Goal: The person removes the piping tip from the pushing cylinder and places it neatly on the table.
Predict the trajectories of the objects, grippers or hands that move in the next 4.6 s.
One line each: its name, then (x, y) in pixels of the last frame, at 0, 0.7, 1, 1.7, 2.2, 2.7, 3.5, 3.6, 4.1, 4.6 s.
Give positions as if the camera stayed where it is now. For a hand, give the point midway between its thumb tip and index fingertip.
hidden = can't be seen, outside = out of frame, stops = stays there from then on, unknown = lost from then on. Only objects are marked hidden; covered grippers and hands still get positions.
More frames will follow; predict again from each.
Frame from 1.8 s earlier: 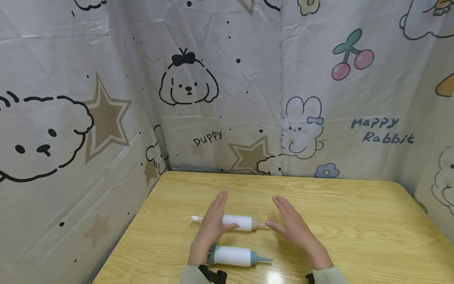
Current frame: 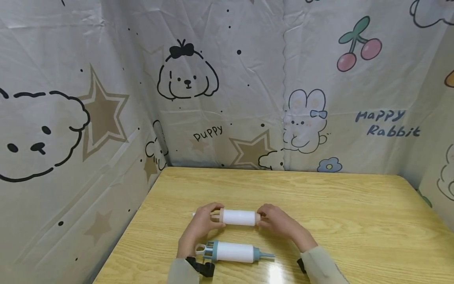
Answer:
white piping cylinder with pink cap: (238, 218) (244, 215) (252, 216) (269, 218) (274, 219) (273, 217) stops
pink screw ring: (258, 219) (266, 217) (274, 218) (292, 219) stops
left hand: (225, 213) (231, 210) (237, 210) (252, 212) unknown
right hand: (256, 218) (263, 216) (270, 217) (286, 219) (292, 219) (293, 217) (289, 218) (289, 218) (294, 215) (290, 217)

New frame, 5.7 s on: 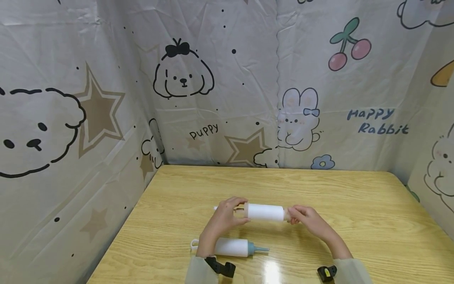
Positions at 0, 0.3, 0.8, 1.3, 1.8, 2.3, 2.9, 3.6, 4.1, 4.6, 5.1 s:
white piping cylinder with pink cap: (265, 212) (264, 212) (263, 211) (263, 211) (262, 211) (262, 211) (261, 211) (257, 214) (256, 220) stops
left hand: (248, 208) (248, 208) (248, 208) (247, 207) (247, 207) (246, 208) (246, 207) (243, 210) (243, 215) stops

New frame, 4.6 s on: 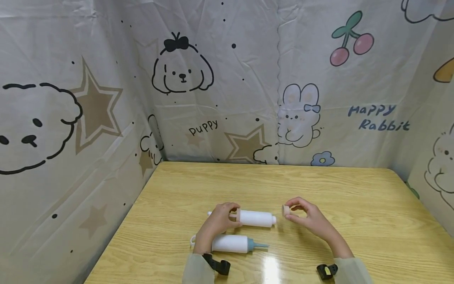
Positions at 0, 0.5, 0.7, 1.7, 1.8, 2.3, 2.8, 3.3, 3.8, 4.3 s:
pink screw ring: (286, 211) (286, 211) (286, 211) (279, 210) (277, 211) (271, 214) stops
left hand: (241, 214) (241, 213) (241, 212) (252, 204) (254, 205) (264, 211) (265, 213) (264, 211) (263, 210) (265, 216)
right hand: (283, 208) (283, 208) (283, 208) (277, 209) (275, 209) (269, 213) (266, 213) (275, 209) (275, 215) (275, 217)

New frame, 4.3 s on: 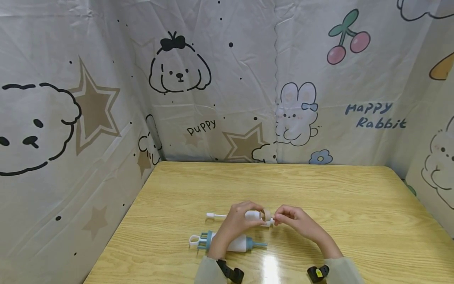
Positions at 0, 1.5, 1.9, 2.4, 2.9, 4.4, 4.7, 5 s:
pink screw ring: (267, 215) (267, 214) (272, 212) (282, 211) (296, 213) (332, 218) stops
thin pink piping tip: (274, 219) (261, 214) (262, 212) (260, 209) (264, 209) (295, 214) (298, 214) (299, 215)
left hand: (264, 215) (263, 212) (261, 211) (258, 208) (263, 208) (292, 212) (296, 213) (296, 213)
right hand: (274, 216) (267, 213) (271, 211) (280, 210) (295, 211) (329, 216) stops

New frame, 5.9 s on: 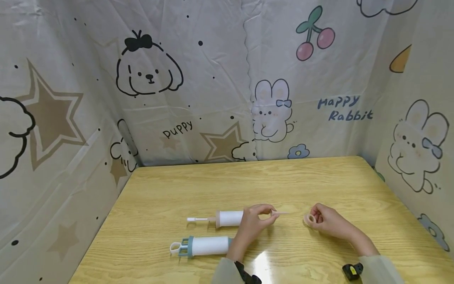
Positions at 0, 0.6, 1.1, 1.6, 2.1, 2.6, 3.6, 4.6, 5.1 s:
thin pink piping tip: (279, 213) (282, 215) (286, 221) (286, 222) (285, 222) (286, 222) (286, 222) (280, 224) (280, 224)
left hand: (276, 211) (278, 213) (284, 220) (283, 222) (282, 222) (281, 221) (281, 221) (259, 199) (237, 201)
right hand: (306, 218) (306, 221) (305, 221) (305, 221) (305, 221) (305, 221) (305, 221) (283, 208) (261, 213)

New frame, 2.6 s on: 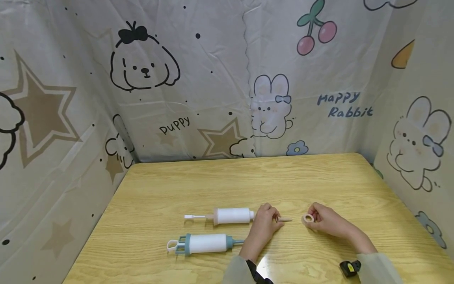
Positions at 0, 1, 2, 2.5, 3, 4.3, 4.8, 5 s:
left hand: (280, 219) (279, 218) (258, 197) (235, 199) (211, 213) (190, 241) (191, 235) (191, 233)
right hand: (303, 218) (303, 219) (281, 206) (259, 211) (241, 219) (226, 242) (226, 234) (228, 232)

